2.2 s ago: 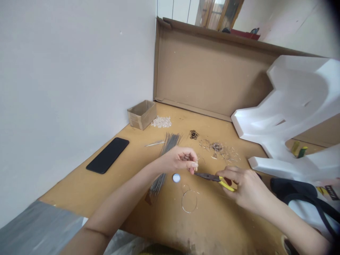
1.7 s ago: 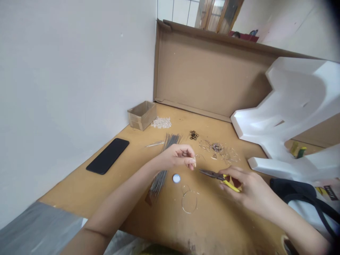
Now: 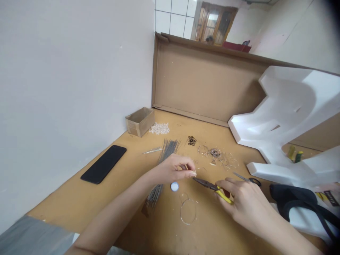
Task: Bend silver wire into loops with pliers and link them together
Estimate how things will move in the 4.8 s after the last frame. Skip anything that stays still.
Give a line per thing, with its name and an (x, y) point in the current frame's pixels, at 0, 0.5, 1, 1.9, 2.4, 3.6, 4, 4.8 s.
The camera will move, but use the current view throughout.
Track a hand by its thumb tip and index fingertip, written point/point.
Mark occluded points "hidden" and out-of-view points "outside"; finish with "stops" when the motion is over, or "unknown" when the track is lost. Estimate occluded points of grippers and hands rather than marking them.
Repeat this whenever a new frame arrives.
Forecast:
yellow-handled pliers: (215, 188) (214, 187) (204, 186) (201, 187) stops
small silver wire loop: (194, 172) (195, 170) (191, 171) (193, 177) (197, 165) (208, 170) (211, 166) (206, 167)
large silver wire loop: (188, 212) (188, 212) (188, 212) (188, 212) (188, 212) (200, 189) (204, 182) (198, 179)
left hand: (195, 174)/(194, 176) (195, 171)/(193, 172) (194, 170)/(190, 169) (192, 183)/(191, 183) (189, 193)/(185, 193) (197, 169)/(194, 175) (204, 163)/(200, 168) (203, 166)/(202, 171)
right hand: (221, 192)/(219, 193) (218, 193)/(216, 192) (204, 189)/(205, 184) (197, 181)/(193, 177) (202, 169)/(201, 170) (214, 170)/(212, 173) (218, 170)/(214, 172) (210, 171)/(207, 175)

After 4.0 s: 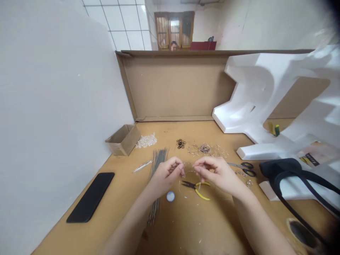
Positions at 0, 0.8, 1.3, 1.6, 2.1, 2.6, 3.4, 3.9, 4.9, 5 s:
large silver wire loop: (189, 184) (183, 183) (183, 182) (184, 182) (185, 177) (184, 177) (182, 180) (181, 177) (181, 172) (181, 172)
left hand: (183, 165)/(183, 171) (185, 168)/(186, 173) (187, 172)/(190, 176) (188, 172)/(190, 176) (187, 168)/(188, 169) (186, 167)/(186, 173) (186, 171)/(186, 176) (182, 165)/(185, 167) (184, 169)/(184, 173) (184, 170)/(184, 176)
right hand: (196, 169)/(195, 171) (189, 172)/(189, 177) (191, 168)/(191, 172) (191, 168)/(191, 172) (192, 164)/(193, 169) (194, 165)/(194, 169) (186, 174)/(191, 180) (186, 175)/(189, 182) (193, 164)/(194, 174) (191, 164)/(193, 174)

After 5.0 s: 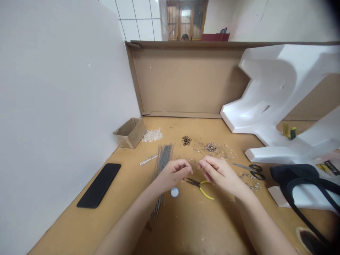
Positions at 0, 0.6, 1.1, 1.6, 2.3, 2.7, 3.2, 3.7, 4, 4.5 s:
left hand: (191, 169)/(190, 174) (192, 171)/(190, 172) (194, 174)/(191, 177) (194, 170)/(193, 176) (190, 165)/(190, 170) (191, 164)/(189, 170) (193, 169)/(193, 171) (193, 171)/(194, 171) (194, 168)/(193, 164) (190, 167)/(190, 165)
right hand: (200, 163)/(201, 174) (198, 166)/(202, 177) (199, 168)/(200, 177) (198, 166)/(197, 169) (201, 162)/(200, 166) (194, 168)/(195, 171) (197, 170)/(196, 171) (201, 164)/(203, 173) (197, 157)/(198, 168) (191, 161)/(190, 169)

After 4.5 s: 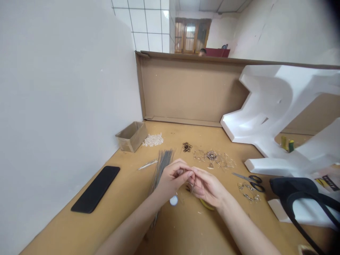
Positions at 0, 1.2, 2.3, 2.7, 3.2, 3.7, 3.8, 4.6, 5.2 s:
yellow-handled pliers: (203, 200) (205, 183) (205, 183) (207, 182) (210, 179) (202, 189) stops
small silver wire loop: hidden (188, 174) (187, 174) (186, 175) (187, 175) (187, 175) (187, 175) (183, 168) (195, 166)
large silver wire loop: hidden (179, 187) (179, 190) (179, 189) (179, 189) (180, 187) (180, 187) (179, 175) (189, 174)
left hand: (193, 174)/(193, 172) (189, 168)/(188, 170) (190, 169)/(188, 172) (190, 170)/(187, 172) (190, 170)/(188, 172) (189, 169)/(187, 170) (189, 169)/(187, 169) (182, 161)/(181, 162) (191, 172)/(191, 172)
right hand: (193, 168)/(192, 176) (202, 187)/(200, 186) (207, 188)/(202, 188) (211, 188)/(204, 185) (208, 184)/(204, 178) (202, 192)/(202, 184) (202, 192)/(201, 183) (187, 165)/(186, 169) (200, 162)/(198, 166)

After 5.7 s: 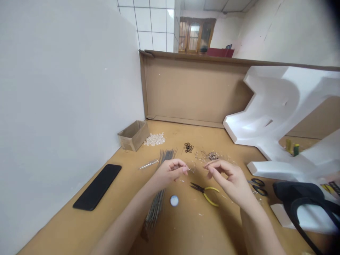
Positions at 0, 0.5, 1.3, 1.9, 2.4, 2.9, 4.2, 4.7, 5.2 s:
small silver wire loop: (200, 166) (198, 170) (197, 173) (194, 176) (195, 174) (201, 171) (184, 169) (183, 171) (186, 169)
large silver wire loop: (188, 171) (189, 174) (192, 180) (191, 183) (191, 182) (194, 179) (180, 175) (180, 176) (182, 173)
left hand: (188, 168)/(187, 171) (188, 170)/(187, 173) (193, 177)/(190, 178) (196, 177)/(191, 184) (194, 173)/(193, 178) (196, 176)/(194, 179) (181, 158)/(186, 161) stops
right hand: (209, 169)/(208, 174) (203, 172)/(205, 178) (203, 174)/(202, 179) (201, 179)/(198, 180) (203, 179)/(199, 177) (204, 168)/(205, 172) (183, 185)/(182, 185) (181, 183)/(181, 184) (187, 177)/(188, 179)

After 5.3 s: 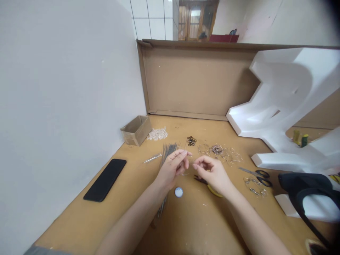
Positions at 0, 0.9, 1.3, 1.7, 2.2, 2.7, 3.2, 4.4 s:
small silver wire loop: (192, 161) (198, 156) (200, 158) (199, 161) (204, 161) (205, 158) (199, 159) (194, 168)
large silver wire loop: (186, 166) (191, 161) (191, 163) (194, 166) (198, 168) (197, 163) (195, 168) (185, 175)
left hand: (187, 152)/(191, 155) (194, 157)/(197, 163) (197, 161)/(200, 167) (192, 156)/(195, 160) (197, 160)/(198, 165) (195, 159)/(199, 165) (194, 164)/(192, 154) (193, 166)/(192, 167)
right hand: (193, 166)/(194, 167) (203, 158)/(200, 158) (204, 159)/(204, 161) (201, 160)/(202, 162) (208, 158)/(209, 161) (210, 156)/(211, 159) (203, 162)/(203, 165) (195, 169)/(196, 169)

